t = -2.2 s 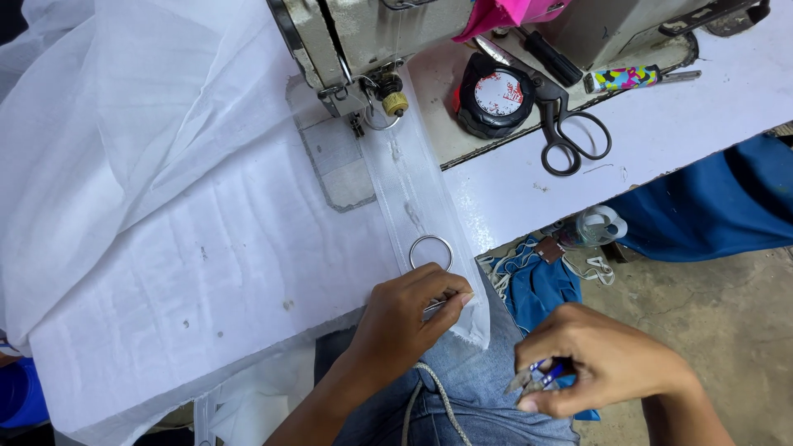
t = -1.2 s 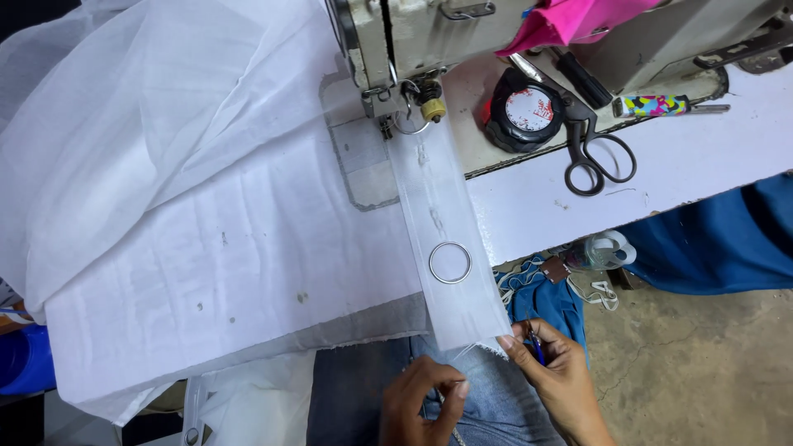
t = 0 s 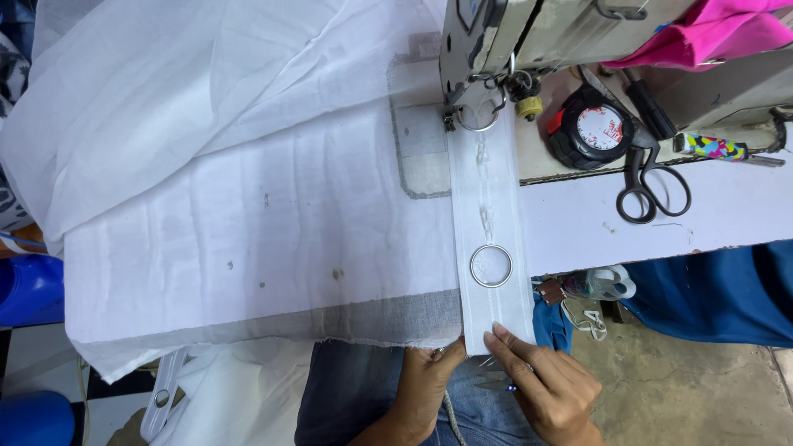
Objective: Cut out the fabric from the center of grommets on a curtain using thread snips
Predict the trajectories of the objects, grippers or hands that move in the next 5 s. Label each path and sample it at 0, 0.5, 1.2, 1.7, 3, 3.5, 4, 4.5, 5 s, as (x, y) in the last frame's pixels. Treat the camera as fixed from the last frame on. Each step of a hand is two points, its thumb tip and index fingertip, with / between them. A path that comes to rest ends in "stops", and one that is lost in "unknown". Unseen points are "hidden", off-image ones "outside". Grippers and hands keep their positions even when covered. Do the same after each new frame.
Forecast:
white sheer curtain with grommets: (279, 161) (278, 154) (280, 149) (277, 161) (279, 141) (272, 147) (272, 149) (260, 133) (258, 143)
blue thread snips: (512, 388) (565, 374) (562, 327) (553, 326) hidden hidden hidden hidden hidden
left hand: (473, 335)/(477, 335) (467, 316)/(460, 293) (478, 318)/(467, 302) (439, 312)/(426, 283) (474, 313)/(463, 307) (475, 319)/(466, 296) (480, 325)/(485, 315) (424, 60)/(424, 21) (453, 77)/(458, 13)
right hand: (511, 349)/(491, 335) (539, 349)/(523, 328) (521, 309)/(546, 334) (527, 313)/(547, 331) (458, 178)/(477, 115) (457, 345)/(469, 246) (483, 320)/(477, 300) (485, 337)/(476, 319) (494, 322)/(484, 308)

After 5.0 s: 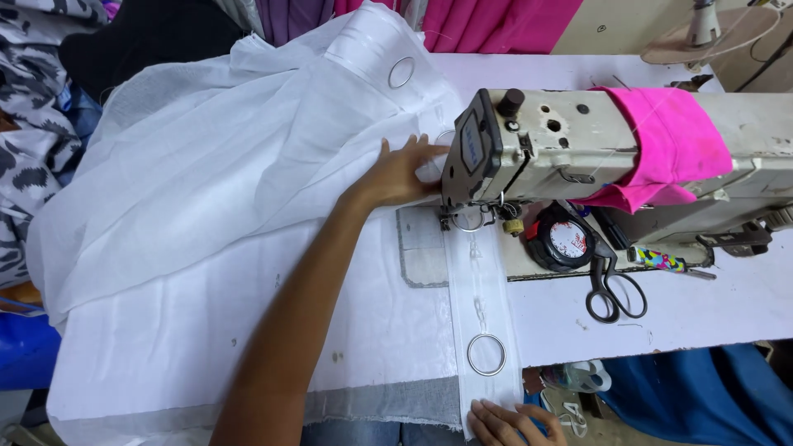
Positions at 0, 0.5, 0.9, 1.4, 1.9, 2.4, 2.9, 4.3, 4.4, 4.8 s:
white sheer curtain with grommets: (273, 235) (268, 239) (274, 227) (280, 218) (280, 197) (278, 179) (288, 167) (266, 148) (257, 146) (205, 168)
left hand: (446, 195)/(451, 147) (442, 153)/(430, 172) (428, 137)/(426, 152) (418, 120)/(425, 126) (413, 99)/(416, 106) (386, 85)/(383, 97) (389, 74)/(391, 60) outside outside outside
right hand: (478, 420)/(469, 405) (474, 400)/(467, 391) (472, 383)/(466, 372) (472, 356)/(466, 346) (466, 317)/(454, 309) (455, 290)/(446, 280) (455, 264)/(439, 253) (466, 262)/(454, 234) (465, 263)/(453, 237) (465, 255)/(449, 240)

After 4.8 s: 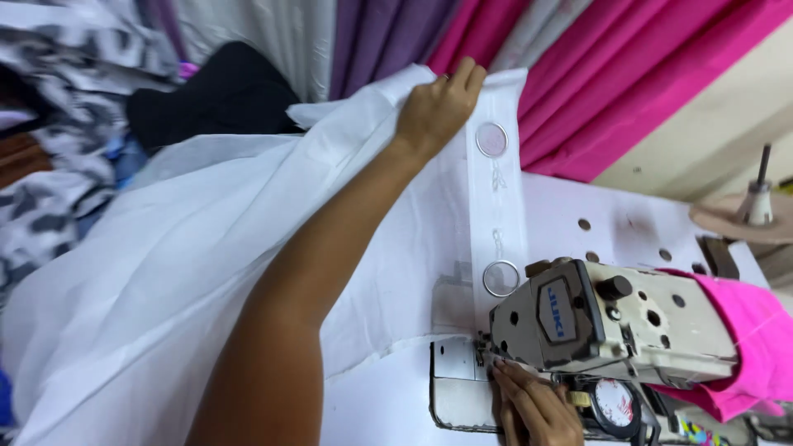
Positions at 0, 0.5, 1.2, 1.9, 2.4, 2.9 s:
white sheer curtain with grommets: (254, 242) (205, 278) (281, 317) (282, 331) (286, 325) (274, 320)
large black scissors: (650, 425) (650, 425) (643, 427) outside outside (461, 431)
left hand: (464, 76)/(472, 86) (442, 15)/(435, 11) (87, 251)/(82, 260) (72, 258)/(70, 249) (86, 244)/(88, 238) (86, 234)/(83, 232)
right hand: (506, 393)/(492, 371) (504, 408)/(497, 386) outside/(657, 444) outside outside (479, 429)/outside

